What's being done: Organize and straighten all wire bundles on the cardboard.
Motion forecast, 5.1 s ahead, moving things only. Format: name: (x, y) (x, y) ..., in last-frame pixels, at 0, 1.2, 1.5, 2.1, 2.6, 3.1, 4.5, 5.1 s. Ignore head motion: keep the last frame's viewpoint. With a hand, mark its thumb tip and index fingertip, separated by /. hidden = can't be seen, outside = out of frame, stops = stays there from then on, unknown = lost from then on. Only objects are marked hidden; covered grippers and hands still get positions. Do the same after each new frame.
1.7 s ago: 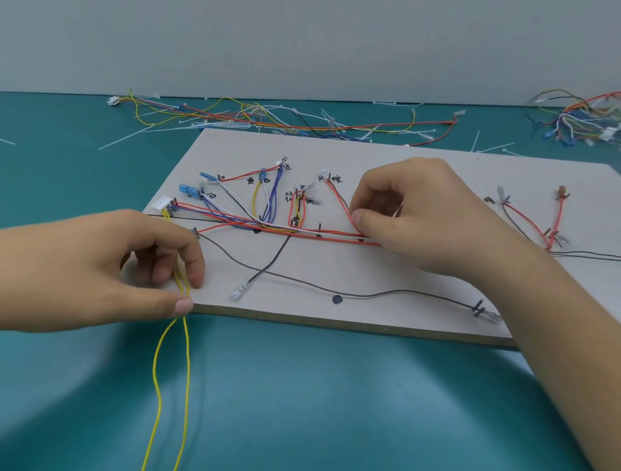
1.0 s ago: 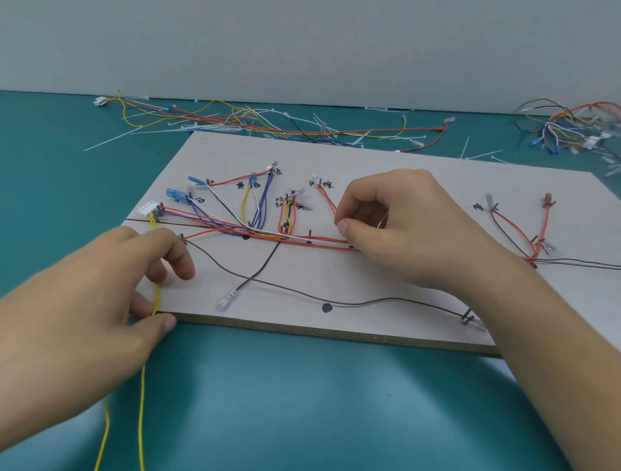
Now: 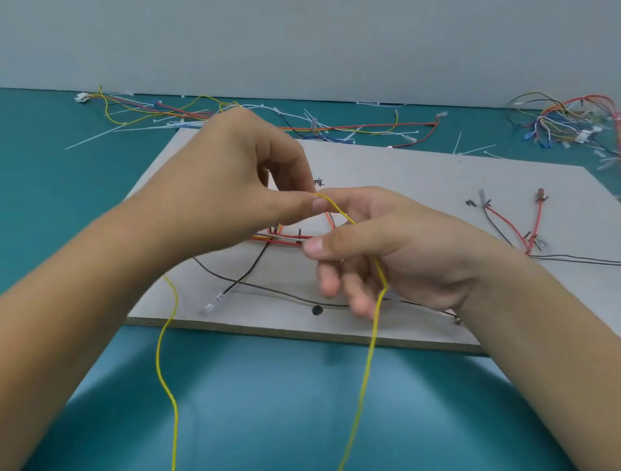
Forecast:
long yellow wire: (378, 277) (435, 261) (435, 266) (428, 266) (436, 249) (380, 244) (344, 257) (351, 259)
left hand: (325, 210)/(311, 213) (105, 232)/(119, 201) (108, 226)/(117, 197) (342, 241)/(338, 233) (344, 239)/(344, 238) (350, 237)/(342, 235) (352, 234)/(339, 201) (328, 234)/(344, 230)
right hand: (309, 254)/(292, 227) (381, 249)/(387, 256) (377, 251)/(395, 259) (368, 248)/(411, 247) (383, 230)/(402, 231) (381, 194)/(378, 196) (351, 185)/(350, 191) (348, 188)/(335, 185)

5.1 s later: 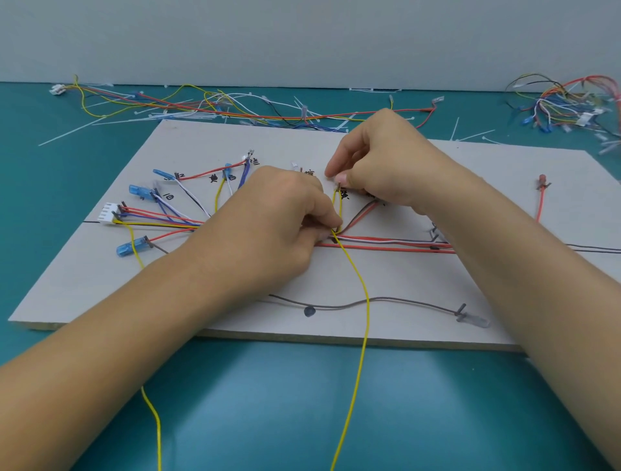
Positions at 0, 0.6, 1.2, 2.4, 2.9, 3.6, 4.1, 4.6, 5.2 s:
long yellow wire: (345, 254) (370, 265) (404, 275) (401, 236) (344, 231) (374, 234) (378, 243) (293, 233) (361, 243)
left hand: (320, 229)/(337, 224) (333, 229)/(339, 225) (337, 230)/(343, 227) (332, 229)/(331, 231) (248, 232)/(248, 220) (333, 239)/(337, 235) (342, 237)/(343, 235) (255, 232)/(258, 231) (333, 235)/(348, 242)
right hand: (341, 180)/(327, 176) (343, 239)/(355, 228) (379, 250)/(359, 229) (436, 226)/(436, 235) (387, 230)/(388, 239) (437, 230)/(435, 231) (440, 241)/(447, 245) (354, 236)/(365, 238) (429, 254)/(429, 255)

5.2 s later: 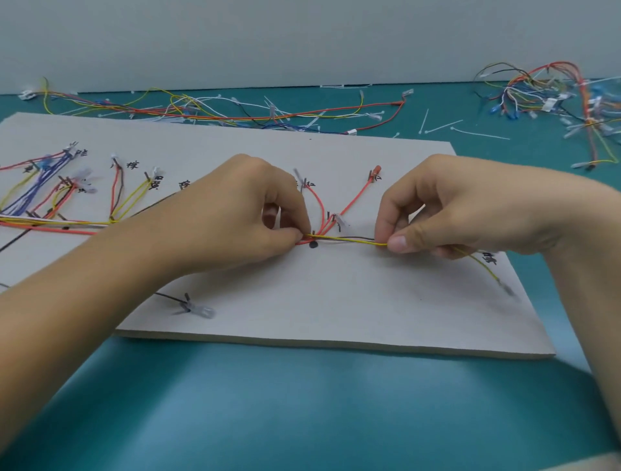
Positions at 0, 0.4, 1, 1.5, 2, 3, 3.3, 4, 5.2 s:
long yellow wire: (325, 239) (326, 238) (321, 237) (326, 238) (335, 233) (298, 216) (295, 218) (295, 217) (284, 233)
cardboard wiring board: (121, 231) (121, 231) (121, 231) (121, 231) (121, 231) (121, 231) (121, 231) (121, 231) (220, 244)
left hand: (297, 233)/(312, 238) (307, 236)/(309, 234) (305, 233)/(304, 229) (306, 234)/(317, 238) (313, 230)/(312, 236) (269, 218)/(276, 222) (270, 219)/(277, 224) (273, 220)/(277, 222) (355, 207)/(360, 187)
right hand: (393, 246)/(392, 246) (416, 247)/(402, 242) (420, 243)/(410, 236) (431, 252)/(428, 246) (423, 229)/(426, 229) (417, 209)/(422, 210) (440, 213)/(423, 216) (433, 175)/(408, 185) (386, 208)/(382, 208)

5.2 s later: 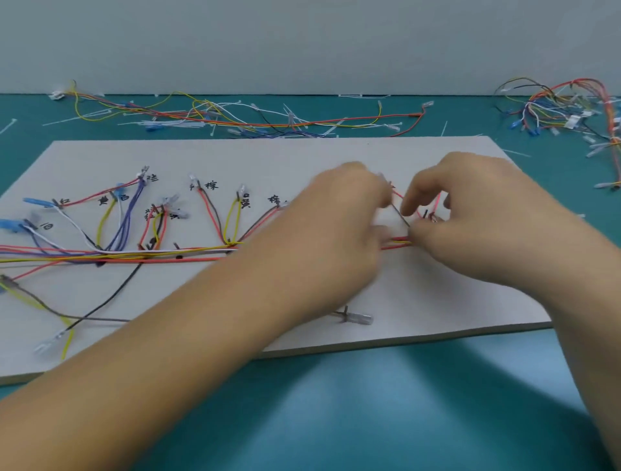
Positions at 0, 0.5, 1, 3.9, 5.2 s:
shorter yellow wire: (68, 345) (68, 345) (68, 345) (277, 329) (328, 283)
cardboard wiring board: (243, 254) (239, 259) (240, 256) (340, 255) (340, 255)
right hand: (403, 222)/(399, 221) (340, 234)/(334, 235) (339, 232)/(333, 245) (308, 270)/(298, 266) (417, 308)/(404, 299)

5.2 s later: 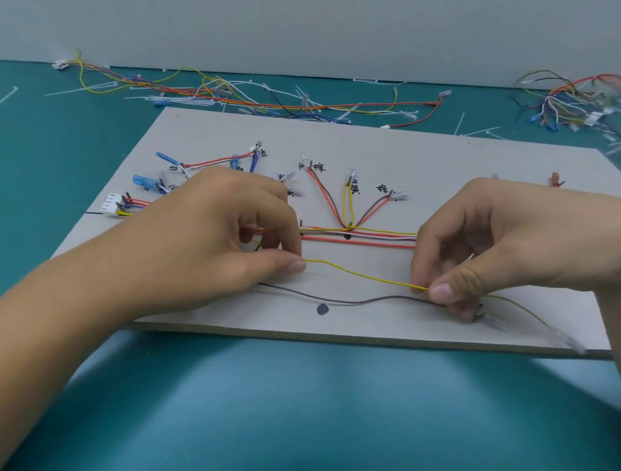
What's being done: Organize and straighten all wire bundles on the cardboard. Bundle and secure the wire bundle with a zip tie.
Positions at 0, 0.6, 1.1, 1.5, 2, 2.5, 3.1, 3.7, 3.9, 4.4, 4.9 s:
shorter yellow wire: (344, 270) (337, 274) (337, 273) (319, 281) (297, 344) (294, 364) stops
cardboard wiring board: (357, 243) (357, 243) (357, 243) (357, 243) (357, 243) (357, 243) (369, 250) (375, 265) stops
left hand: (300, 264)/(291, 269) (289, 271)/(278, 269) (282, 269)/(267, 265) (240, 291)/(218, 271) (268, 301)/(253, 267) (146, 150)/(142, 143) (146, 176)/(135, 177) (159, 156)/(164, 152) (219, 167)/(210, 185) (207, 164)/(200, 178) (204, 163)/(201, 178)
right hand: (437, 300)/(423, 290) (455, 309)/(415, 294) (457, 304)/(430, 294) (419, 293)/(394, 288) (379, 243)/(372, 247) (349, 214)/(351, 221) (363, 228)/(369, 235) (367, 244)/(374, 250) (352, 143)/(352, 148) (301, 122)/(305, 115) (323, 95)/(316, 96)

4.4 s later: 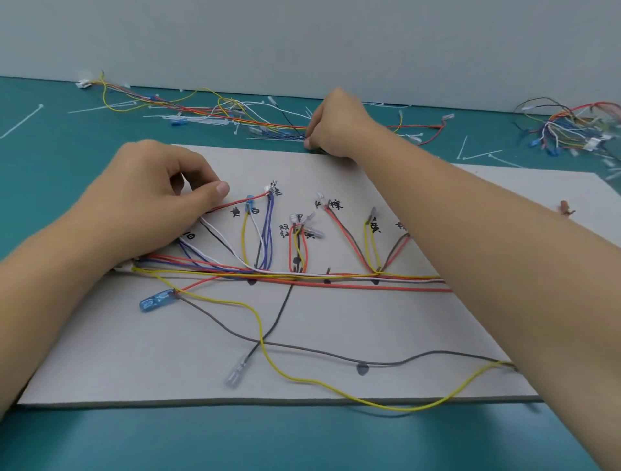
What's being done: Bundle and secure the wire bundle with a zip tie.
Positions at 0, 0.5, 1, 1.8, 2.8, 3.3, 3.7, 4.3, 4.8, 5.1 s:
shorter yellow wire: (306, 382) (306, 382) (306, 382) (306, 382) (306, 382) (306, 382) (306, 382) (306, 382) (299, 344) (303, 332)
white zip tie: hidden hidden (287, 186) (293, 245) (299, 249) (295, 246) (304, 240) (304, 241) (297, 234) (274, 206)
left hand: (223, 183)/(217, 196) (221, 183)/(218, 196) (256, 174)/(263, 176) (303, 241)/(296, 266) (313, 260)/(285, 284) (304, 253)/(270, 278) (217, 249)/(220, 252) (204, 304)/(214, 268) (227, 292)/(231, 266) (250, 286)/(255, 255)
right hand: (312, 143)/(314, 136) (333, 118)/(326, 119) (316, 195)/(319, 202) (302, 220)/(302, 211) (312, 212)/(303, 205) (312, 211)/(300, 208) (316, 210)/(304, 209) (316, 213)/(305, 211) (314, 202)/(304, 198) (287, 174)/(273, 169)

